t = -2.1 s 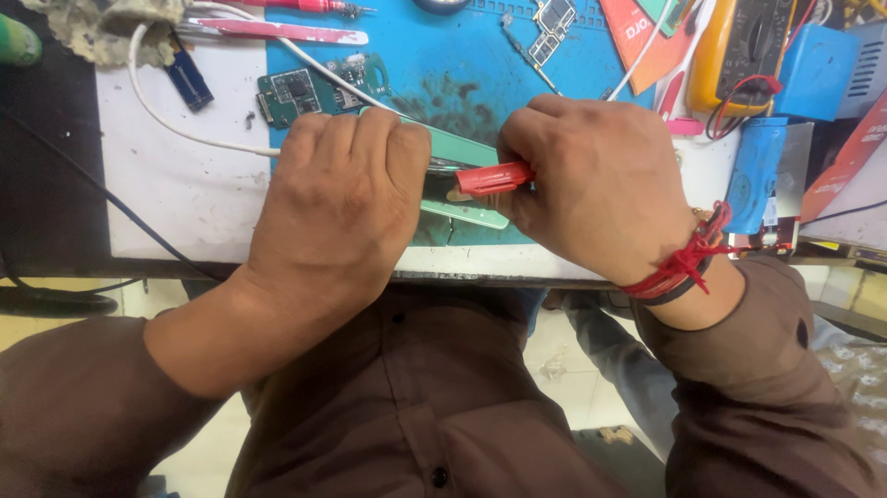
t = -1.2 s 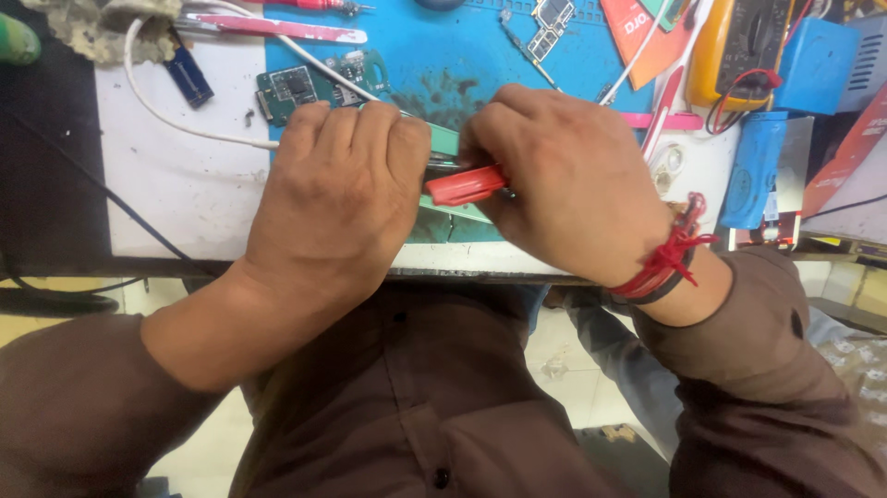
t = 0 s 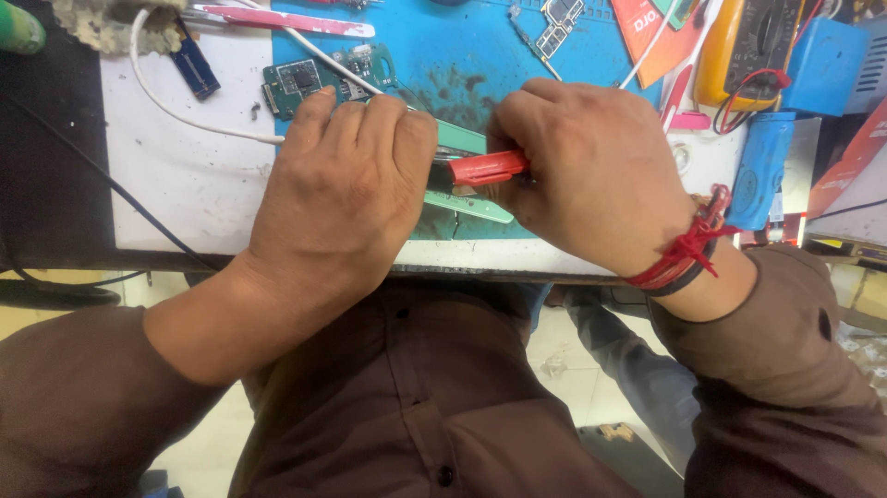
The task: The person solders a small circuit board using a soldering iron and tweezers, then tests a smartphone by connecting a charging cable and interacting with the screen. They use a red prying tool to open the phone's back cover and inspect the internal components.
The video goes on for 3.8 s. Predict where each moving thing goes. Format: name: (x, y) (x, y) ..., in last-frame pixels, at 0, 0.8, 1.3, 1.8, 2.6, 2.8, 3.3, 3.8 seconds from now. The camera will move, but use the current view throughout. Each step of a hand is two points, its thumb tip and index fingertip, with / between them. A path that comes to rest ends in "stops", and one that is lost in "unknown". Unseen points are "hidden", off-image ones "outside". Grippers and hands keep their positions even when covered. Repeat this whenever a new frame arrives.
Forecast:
red prying tool: (488, 167) (479, 171) (493, 174) (508, 174) (573, 148) (568, 146) (583, 158) (580, 166)
left hand: (404, 149)/(406, 130) (402, 147)/(401, 134) (403, 146)/(401, 134) (413, 149)/(405, 139) (424, 201)/(429, 128) (435, 221)/(451, 122) (441, 243)/(456, 133) (444, 248)/(453, 128)
right hand: (495, 172)/(514, 150) (485, 176)/(494, 138) (490, 170)/(521, 149) (486, 186)/(535, 163) (495, 188)/(557, 171) (496, 180)/(545, 177) (506, 177)/(544, 187) (506, 179)/(539, 202)

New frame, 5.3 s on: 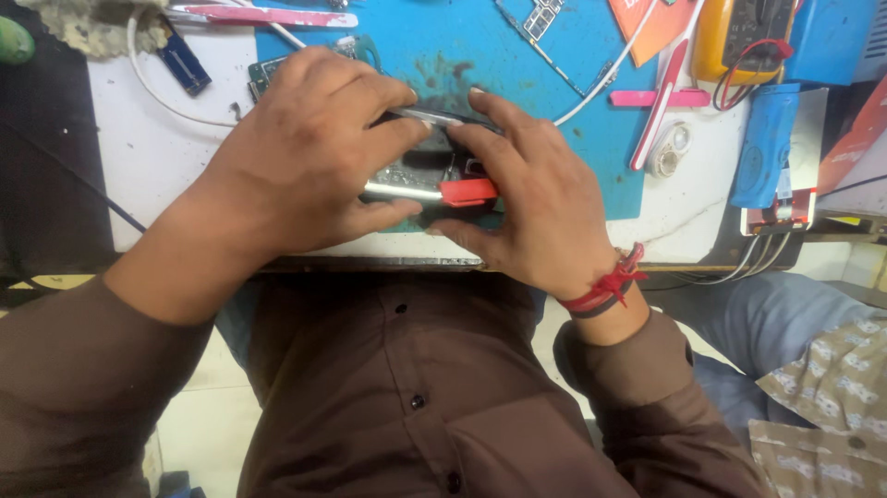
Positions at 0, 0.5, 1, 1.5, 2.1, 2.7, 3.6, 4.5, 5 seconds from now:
smartphone: (402, 180) (365, 141) (407, 143) (442, 145) (455, 135) (468, 107) (332, 4) (371, 7) (397, 18)
black phone back frame: (423, 141) (438, 122) outside stops
red prying tool: (468, 191) (525, 164) (637, 102) (561, 165) (513, 185) (553, 173) (471, 118) (484, 87) (494, 94)
white charging cable: (150, 89) (150, 89) (150, 89) (150, 89) (150, 89) (150, 89) (360, 242) (343, 312) (331, 319)
left hand: (412, 209)/(424, 127) (407, 234)/(317, 10) (416, 197)/(429, 77) (429, 193)/(442, 106) (428, 180)/(432, 97) (440, 127)/(450, 87) (319, 6)/outside (346, 107)/(374, 109) (357, 143)/(380, 116)
right hand: (441, 218)/(463, 128) (478, 195)/(509, 90) (570, 96)/(614, 56) (536, 158)/(546, 116) (498, 189)/(507, 130) (512, 136)/(537, 93) (380, 123)/(373, 103) (417, 104)/(400, 99) (425, 114)/(411, 98)

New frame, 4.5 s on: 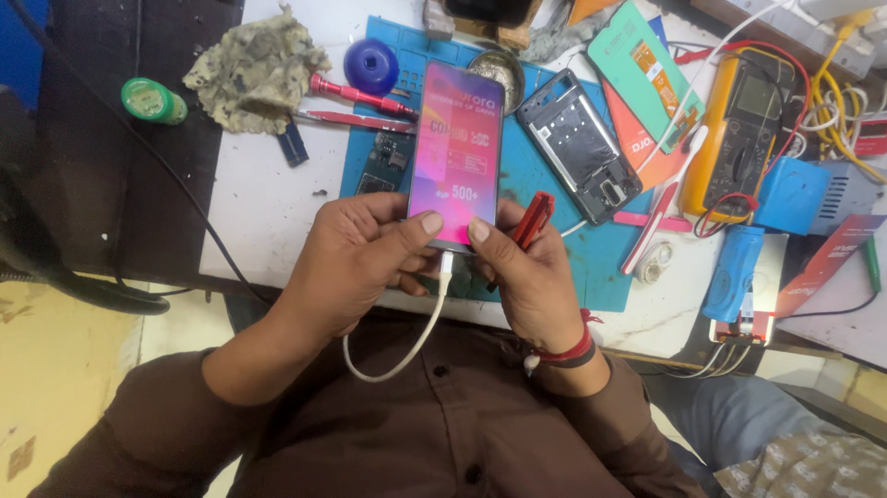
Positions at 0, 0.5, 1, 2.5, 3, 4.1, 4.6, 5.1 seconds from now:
smartphone: (456, 155) (475, 167) (501, 169) (480, 235) (488, 245) (483, 217) (487, 205) (531, 213)
red prying tool: (532, 221) (539, 227) (574, 200) (547, 290) (548, 294) (508, 285) (620, 254) (679, 246)
white charging cable: (377, 378) (377, 383) (289, 208) (242, 144) (244, 143) (298, 103) (244, 82) (252, 159)
left hand: (426, 225)/(442, 223) (433, 255)/(449, 232) (469, 347)/(450, 277) (446, 317)/(480, 165) (442, 326)/(483, 165) (452, 228)/(462, 230) (385, 184)/(410, 195) (429, 262)/(413, 228)
right hand: (480, 228)/(463, 218) (485, 236)/(472, 218) (501, 196)/(501, 182) (461, 301)/(494, 184) (476, 316)/(488, 191) (450, 267)/(508, 175) (544, 238)/(544, 213) (600, 235)/(594, 185)

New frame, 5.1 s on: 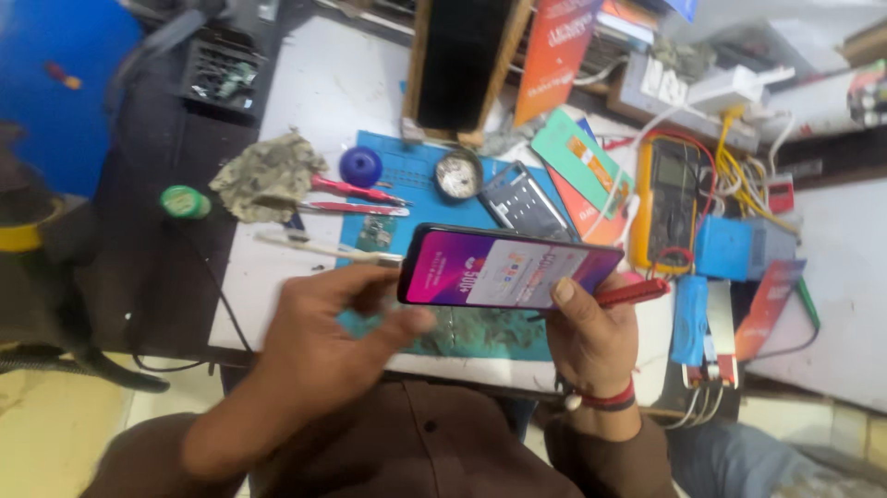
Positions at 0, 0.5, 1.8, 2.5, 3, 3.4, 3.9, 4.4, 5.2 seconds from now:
smartphone: (506, 271) (497, 249) (416, 246) (419, 283) (471, 332) (455, 291) (411, 285) (407, 277) (421, 298)
red prying tool: (631, 293) (570, 286) (518, 314) (552, 297) (522, 325) (562, 306) (531, 337) (548, 372) (546, 329)
white charging cable: (277, 238) (266, 205) (403, 389) (396, 419) (346, 251) (329, 227) (276, 113) (312, 108) (385, 167)
left hand: (418, 315)/(405, 287) (414, 245)/(432, 247) (422, 273)/(453, 244) (370, 236)/(475, 258) (461, 295)/(470, 332) (431, 381)/(423, 293) (428, 311)/(446, 292) (437, 326)/(446, 311) (446, 348)/(457, 321)
right hand: (564, 287)/(557, 246) (531, 292)/(508, 262) (446, 311)/(450, 303) (490, 292)/(482, 284) (497, 344)/(505, 306) (492, 316)/(499, 304) (456, 328)/(475, 301) (485, 352)/(491, 324) (477, 346)/(472, 346)

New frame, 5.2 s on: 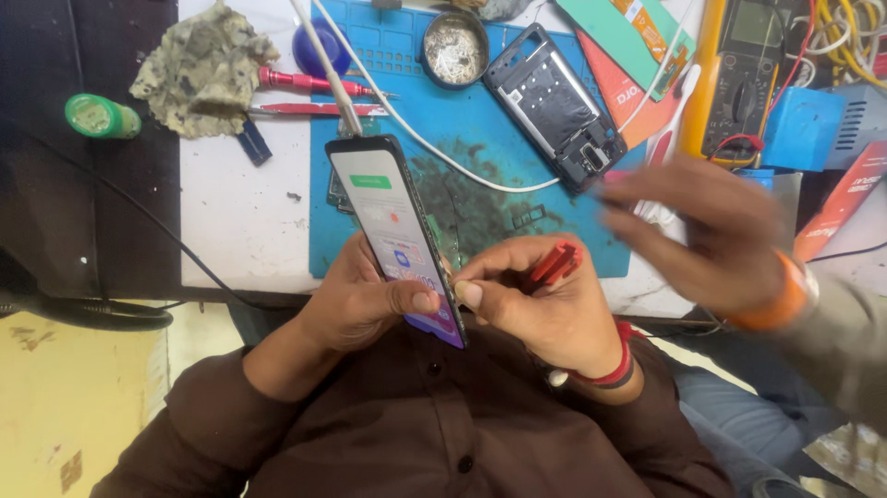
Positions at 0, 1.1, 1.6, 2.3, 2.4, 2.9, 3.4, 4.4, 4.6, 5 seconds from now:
white charging cable: (326, 62) (351, 77) (356, 64) (353, 71) (353, 71) (350, 71) (357, 72) (352, 78) (352, 77) (361, 74)

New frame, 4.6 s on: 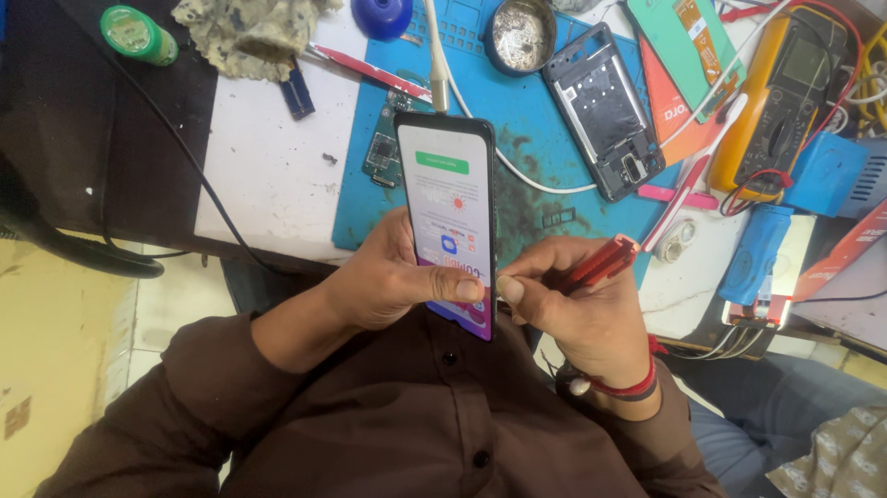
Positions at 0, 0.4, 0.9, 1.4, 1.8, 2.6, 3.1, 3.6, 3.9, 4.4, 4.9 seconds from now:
smartphone: (446, 224) (454, 226) (475, 223) (478, 217) (481, 225) (486, 230) (456, 227) (460, 232) stops
red prying tool: (603, 263) (609, 264) (638, 232) (608, 169) (575, 150) (587, 155) (612, 245) (609, 266) stops
white charging cable: (434, 44) (445, 42) (495, 52) (493, 54) (510, 64) (513, 66) (457, 55) (460, 60) stops
left hand: (476, 290)/(487, 258) (478, 291)/(492, 258) (496, 290)/(505, 251) (506, 309)/(505, 258) (507, 315)/(504, 257) (491, 296)/(500, 266) (474, 275)/(487, 258) (471, 282)/(487, 264) stops
right hand: (508, 285)/(508, 283) (512, 289)/(512, 286) (536, 226)/(550, 182) (517, 176)/(528, 162) (487, 161)/(526, 166) (508, 157)/(532, 169) (538, 252)/(529, 243) (515, 285)/(516, 270) (512, 289)/(511, 275) stops

